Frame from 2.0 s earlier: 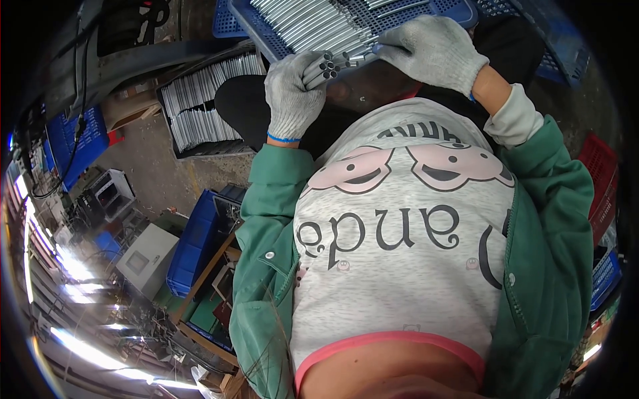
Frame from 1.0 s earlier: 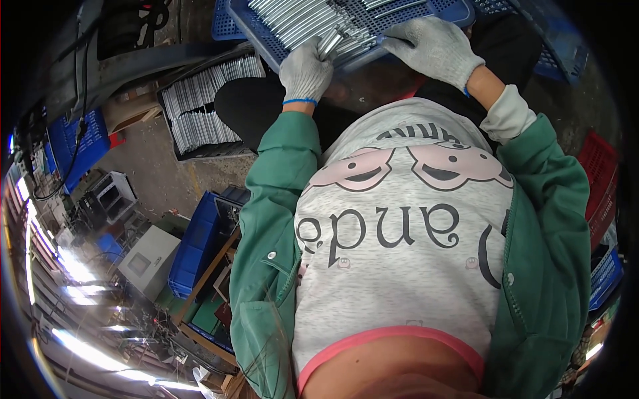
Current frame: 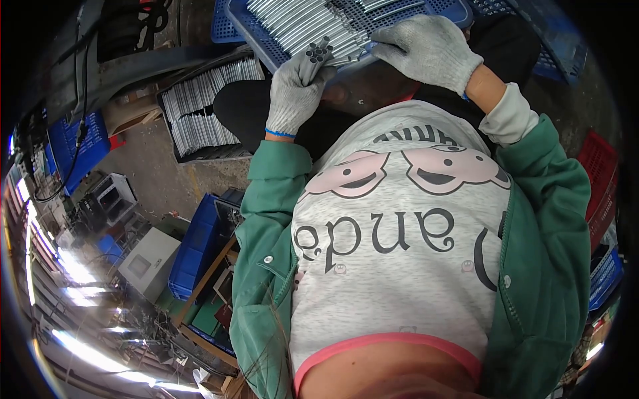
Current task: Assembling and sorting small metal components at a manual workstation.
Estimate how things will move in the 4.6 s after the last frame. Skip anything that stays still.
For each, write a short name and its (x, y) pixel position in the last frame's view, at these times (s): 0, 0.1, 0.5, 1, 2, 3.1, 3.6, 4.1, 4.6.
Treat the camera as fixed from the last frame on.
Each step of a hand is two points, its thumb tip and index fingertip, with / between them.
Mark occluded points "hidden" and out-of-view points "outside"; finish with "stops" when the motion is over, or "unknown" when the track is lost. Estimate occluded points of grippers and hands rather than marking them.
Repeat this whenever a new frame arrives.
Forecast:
bundle of silver metal tubes: (315, 58) (313, 59) (321, 66) (317, 66) (317, 49) (326, 64) (325, 68) (324, 49) (312, 51)
left hand: (330, 74)/(327, 60) (330, 75)/(326, 60) (321, 72)/(321, 67) (326, 75)/(322, 66) (328, 64)/(329, 55) (330, 71)/(327, 63) (328, 74)/(329, 67) (325, 63)/(320, 55) (321, 63)/(321, 52)
right hand: (382, 48)/(384, 41) (383, 51)/(386, 45) (386, 55)/(389, 50) (378, 57)/(383, 53) (383, 47)/(387, 42) (382, 53)/(386, 48) (380, 51)/(389, 49) (375, 44)/(386, 41) (377, 43)/(383, 41)

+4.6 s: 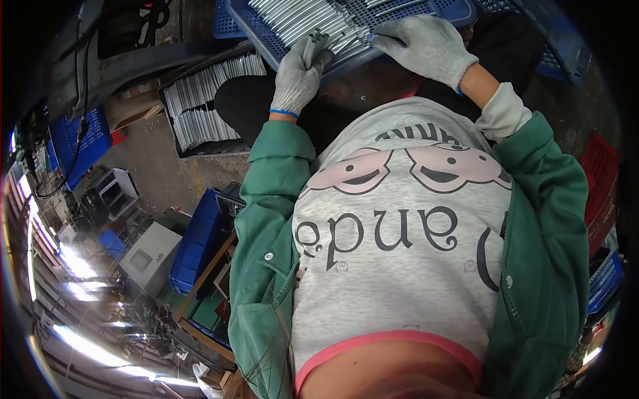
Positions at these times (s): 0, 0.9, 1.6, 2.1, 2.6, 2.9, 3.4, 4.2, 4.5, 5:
bundle of silver metal tubes: (315, 46) (318, 69) (315, 76) (321, 49) (313, 49) (313, 55) (317, 63) (317, 53) (319, 41) (311, 51)
left hand: (324, 58)/(324, 47) (319, 68)/(327, 56) (318, 73)/(328, 57) (316, 59)/(315, 44) (330, 56)/(327, 47) (329, 61)/(327, 55) (317, 65)/(321, 56) (322, 61)/(319, 51) (316, 51)/(310, 44) (325, 61)/(324, 54)
right hand: (380, 39)/(387, 36) (378, 55)/(383, 49) (377, 56)/(386, 52) (380, 43)/(386, 40) (382, 39)/(389, 34) (375, 39)/(380, 31) (379, 45)/(385, 39) (373, 41)/(380, 38) (374, 43)/(384, 38) (373, 45)/(379, 41)

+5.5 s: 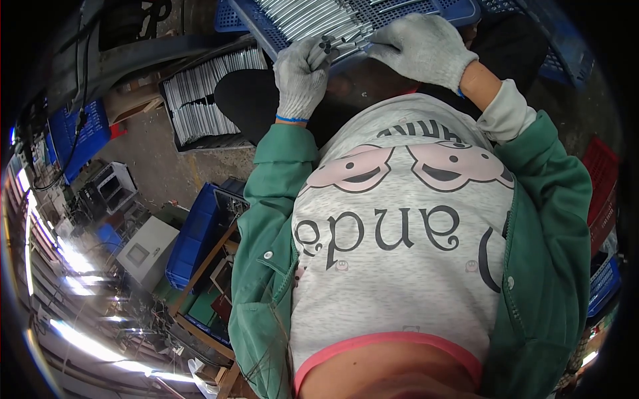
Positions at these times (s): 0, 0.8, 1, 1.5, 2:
bundle of silver metal tubes: (319, 51) (316, 55) (321, 38) (314, 39) (313, 50)
left hand: (329, 57)/(326, 47) (324, 55)/(328, 44) (328, 46)/(325, 38) (317, 48)/(317, 39) (321, 59)/(333, 47)
right hand: (379, 43)/(387, 41) (373, 43)/(382, 40) (379, 32)/(388, 33) (380, 35)/(390, 31) (368, 39)/(376, 35)

